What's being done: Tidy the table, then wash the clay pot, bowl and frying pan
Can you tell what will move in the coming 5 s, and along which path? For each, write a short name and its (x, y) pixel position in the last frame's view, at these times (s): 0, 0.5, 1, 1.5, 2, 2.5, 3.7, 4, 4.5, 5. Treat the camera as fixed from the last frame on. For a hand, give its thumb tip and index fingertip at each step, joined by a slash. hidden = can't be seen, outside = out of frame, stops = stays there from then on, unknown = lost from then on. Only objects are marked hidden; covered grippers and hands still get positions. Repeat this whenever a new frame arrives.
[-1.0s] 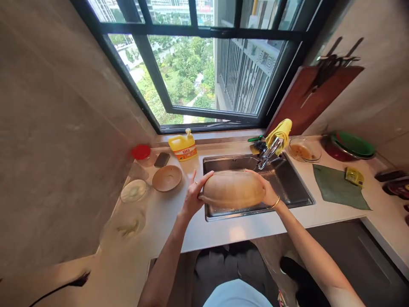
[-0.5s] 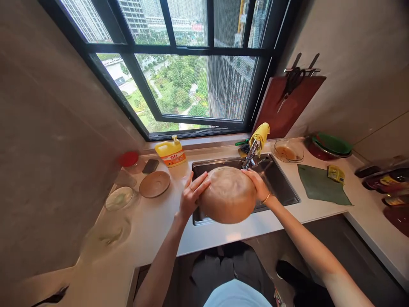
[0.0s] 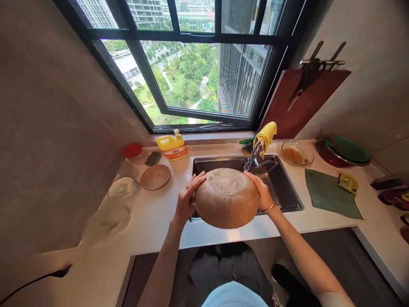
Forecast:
tan clay pot with brown glazed interior: (226, 198) (224, 201) (218, 198) (216, 205) (217, 195) (225, 190) (231, 203) (240, 211) (237, 217) (238, 213)
left hand: (201, 194)/(205, 180) (193, 195)/(194, 181) (196, 199)/(195, 186) (198, 203)/(199, 191) (199, 202)/(200, 190) (188, 183)/(191, 170) (210, 200)/(210, 202) (206, 206)/(204, 185) unknown
right hand: (247, 189)/(241, 175) (246, 184)/(240, 171) (239, 191)/(233, 179) (232, 198)/(226, 188) (236, 194)/(232, 187) (250, 172)/(244, 159) (249, 202)/(248, 184) (270, 199)/(264, 184) (269, 194)/(263, 187) (262, 190)/(259, 178)

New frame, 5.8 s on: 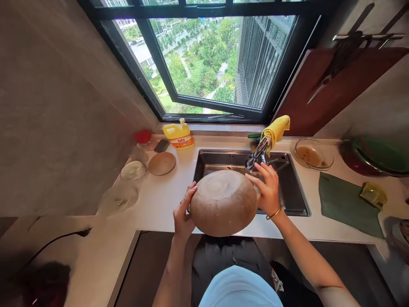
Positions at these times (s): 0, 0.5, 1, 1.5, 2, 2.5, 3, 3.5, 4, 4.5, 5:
tan clay pot with brown glazed interior: (223, 203) (225, 197) (229, 209) (227, 208) (215, 210) (179, 208) (166, 204) (203, 222) outside hidden hidden
left hand: (200, 203)/(195, 188) (199, 207)/(197, 190) (206, 206)/(205, 192) (201, 206)/(201, 194) (196, 210)/(195, 216) (166, 219)/(168, 222) (151, 212)/(155, 215) (191, 210)/(193, 213) outside outside unknown
right hand: (250, 183)/(245, 178) (253, 194)/(244, 181) (250, 198)/(242, 188) (249, 191)/(243, 182) (230, 203)/(239, 213) (193, 197)/(196, 201) (209, 191)/(210, 190) (213, 231)/(216, 224) outside unknown

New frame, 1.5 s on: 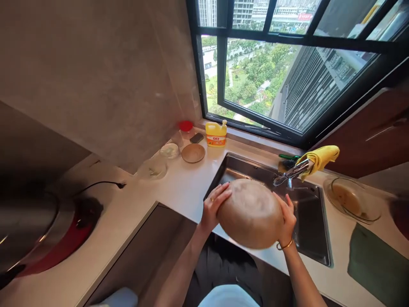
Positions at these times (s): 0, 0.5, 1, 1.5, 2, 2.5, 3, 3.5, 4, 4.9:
tan clay pot with brown glazed interior: (250, 213) (232, 211) (198, 197) (188, 188) (218, 218) outside hidden hidden hidden hidden
left hand: (225, 201)/(230, 190) (215, 204)/(212, 209) (185, 202)/(185, 205) (175, 190)/(176, 194) (210, 203)/(210, 206) outside unknown
right hand: (275, 207)/(270, 196) (249, 211)/(254, 225) (215, 192)/(214, 197) (228, 193)/(229, 192) (226, 230)/(229, 226) outside unknown

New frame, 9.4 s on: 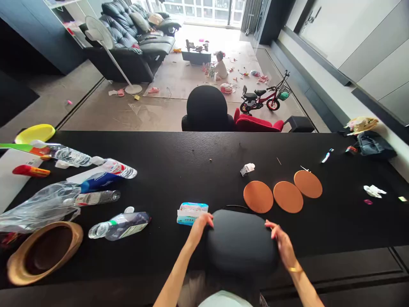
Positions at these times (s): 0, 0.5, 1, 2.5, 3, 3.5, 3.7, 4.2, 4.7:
black hard-shell case: (242, 241) (237, 243) (241, 258) hidden hidden hidden hidden hidden hidden
left hand: (205, 214)/(212, 220) (216, 241)/(212, 227) (219, 249)/(213, 227) unknown
right hand: (276, 227)/(269, 231) (262, 249)/(264, 236) (274, 289)/(279, 271) unknown

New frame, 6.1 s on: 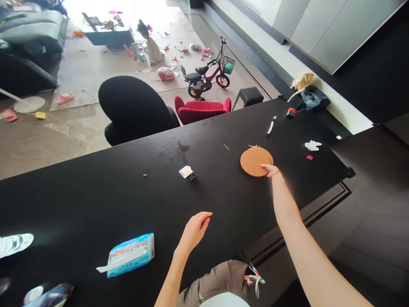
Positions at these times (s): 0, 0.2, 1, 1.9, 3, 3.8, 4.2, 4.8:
round cork mat: hidden hidden (205, 215) (206, 215) outside hidden hidden hidden
round cork mat: (257, 165) (250, 173) (204, 224) (207, 225) hidden hidden hidden hidden
left hand: (208, 219)/(213, 215) (207, 216)/(212, 213) (180, 218)/(188, 210) (198, 230)/(197, 224) unknown

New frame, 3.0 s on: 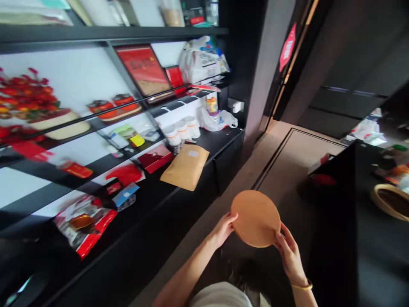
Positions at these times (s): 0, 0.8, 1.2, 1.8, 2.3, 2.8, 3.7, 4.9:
round cork mat: (256, 218) (72, 212) (32, 206) (30, 209) stops
brown paper pouch: (186, 166) (186, 166) (186, 166) (186, 166) (186, 166) (186, 166) (198, 137) (202, 116)
small blue medicine box: (126, 194) (126, 194) (126, 194) (119, 192) (110, 178) (109, 181) (116, 186) (116, 186)
left hand: (239, 215)/(242, 213) (22, 236)/(31, 231) outside/(33, 219) (120, 197)/(125, 190) (101, 179)/(106, 178) (115, 186)/(118, 183) (152, 188)/(154, 182) (185, 143)/(179, 138)
right hand: (277, 233)/(277, 222) (83, 195)/(93, 187) (107, 220)/(114, 218) (146, 219)/(152, 217) (169, 219)/(172, 217) (185, 211)/(189, 208) (204, 134)/(201, 130) (212, 112)/(209, 116)

